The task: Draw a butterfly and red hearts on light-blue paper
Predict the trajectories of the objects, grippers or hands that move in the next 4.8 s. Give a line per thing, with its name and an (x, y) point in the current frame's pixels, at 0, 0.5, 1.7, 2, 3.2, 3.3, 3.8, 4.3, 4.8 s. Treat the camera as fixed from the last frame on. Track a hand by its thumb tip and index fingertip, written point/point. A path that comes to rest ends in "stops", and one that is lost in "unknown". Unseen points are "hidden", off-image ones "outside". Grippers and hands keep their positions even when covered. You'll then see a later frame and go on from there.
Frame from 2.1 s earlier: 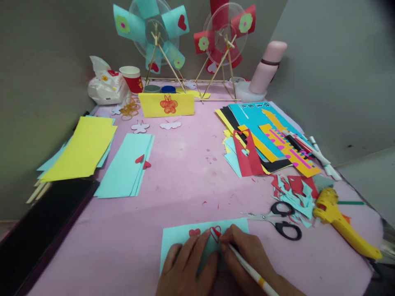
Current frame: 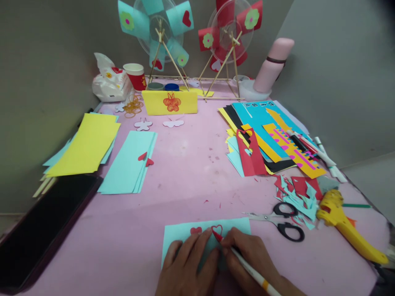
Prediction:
white marker with red tip and yellow band: (247, 266) (249, 269) (254, 273) (254, 272) (252, 266) (252, 266) (253, 266) (254, 265) (256, 267)
right hand: (229, 246)/(225, 256) (233, 251)/(227, 259) (238, 258)/(234, 267) (238, 258)/(235, 267) (233, 245)/(228, 252) (233, 244)/(228, 251) (234, 242)/(229, 248) (237, 242)/(230, 247) (238, 243)/(232, 248)

